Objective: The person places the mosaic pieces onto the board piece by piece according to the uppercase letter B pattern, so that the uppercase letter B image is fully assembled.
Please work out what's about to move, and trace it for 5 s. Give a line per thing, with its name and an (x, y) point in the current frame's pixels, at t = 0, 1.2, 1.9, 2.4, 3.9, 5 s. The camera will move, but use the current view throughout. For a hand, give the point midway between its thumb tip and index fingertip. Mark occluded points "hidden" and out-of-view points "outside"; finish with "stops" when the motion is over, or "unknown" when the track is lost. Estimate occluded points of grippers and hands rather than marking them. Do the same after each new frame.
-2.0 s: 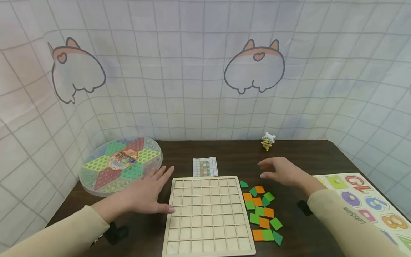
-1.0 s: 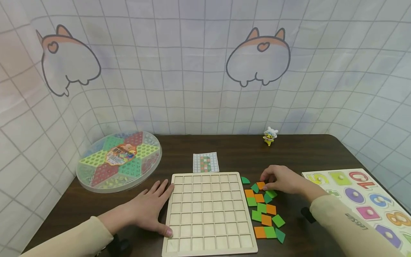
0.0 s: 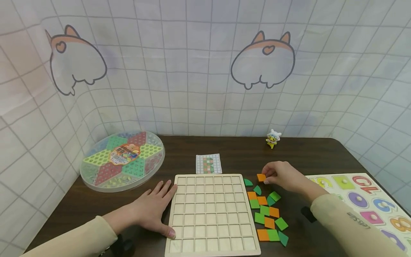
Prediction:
orange square tile: (261, 177) (201, 188) stops
right hand: (259, 178) (203, 187) (201, 188) (200, 187) (256, 181) (271, 188)

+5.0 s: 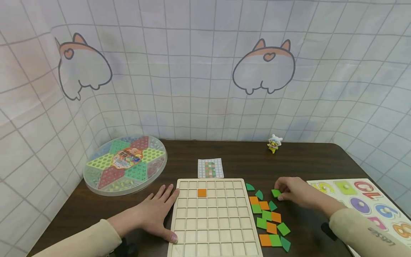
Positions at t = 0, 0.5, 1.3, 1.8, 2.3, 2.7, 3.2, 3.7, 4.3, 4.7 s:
light green square tile: (276, 193) (250, 185) (214, 189) (211, 192) stops
right hand: (273, 193) (248, 183) (216, 188) (212, 191) (211, 191) (212, 191) (213, 189) (239, 177) (246, 185) (245, 187)

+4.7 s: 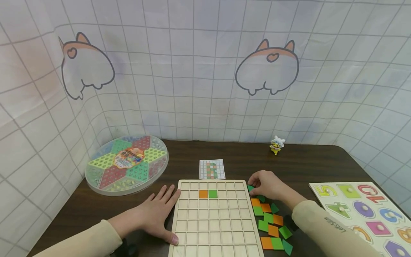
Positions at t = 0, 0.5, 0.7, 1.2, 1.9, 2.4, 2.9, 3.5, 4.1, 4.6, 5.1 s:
dark green quarter-circle tile: (251, 188) (252, 186) (249, 183) (228, 190) (221, 193) stops
right hand: (247, 188) (248, 186) (245, 184) (226, 190) (219, 194) (220, 192) (220, 192) (224, 188) (249, 182) (257, 188) (262, 201)

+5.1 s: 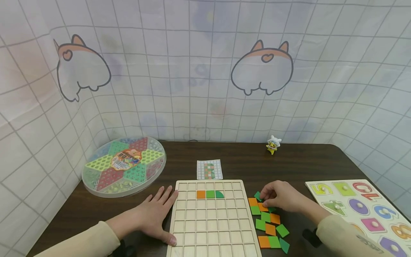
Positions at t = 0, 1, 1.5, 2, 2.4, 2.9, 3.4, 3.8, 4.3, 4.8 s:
orange square tile: (263, 207) (262, 205) (262, 204) (258, 199) (232, 199) (222, 202) stops
right hand: (259, 200) (260, 204) (260, 204) (255, 199) (232, 199) (222, 200) (220, 202) (220, 200) (220, 200) (238, 190)

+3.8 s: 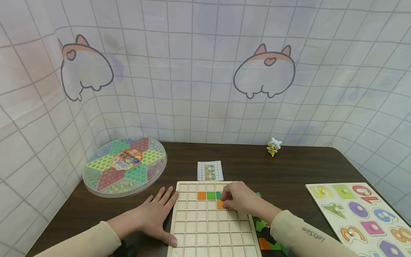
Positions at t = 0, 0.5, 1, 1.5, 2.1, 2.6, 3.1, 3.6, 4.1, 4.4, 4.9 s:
dark green quarter-circle tile: (259, 194) (259, 194) (258, 195) (257, 197) (259, 198) (260, 198) (253, 193) (236, 205) (228, 209) (226, 209) (224, 214)
right hand: (221, 202) (221, 202) (239, 191) (253, 193) (255, 197) (257, 195) (250, 191) (234, 200) (227, 203) (224, 204) (223, 208)

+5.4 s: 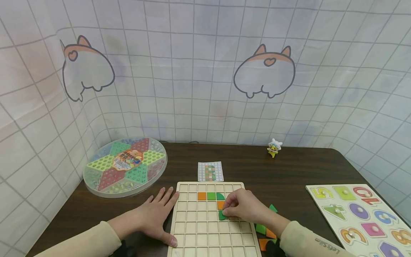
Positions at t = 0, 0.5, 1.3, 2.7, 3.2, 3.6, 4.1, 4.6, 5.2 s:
right hand: (222, 210) (222, 211) (222, 211) (223, 212) (241, 203) (260, 200) (252, 212) stops

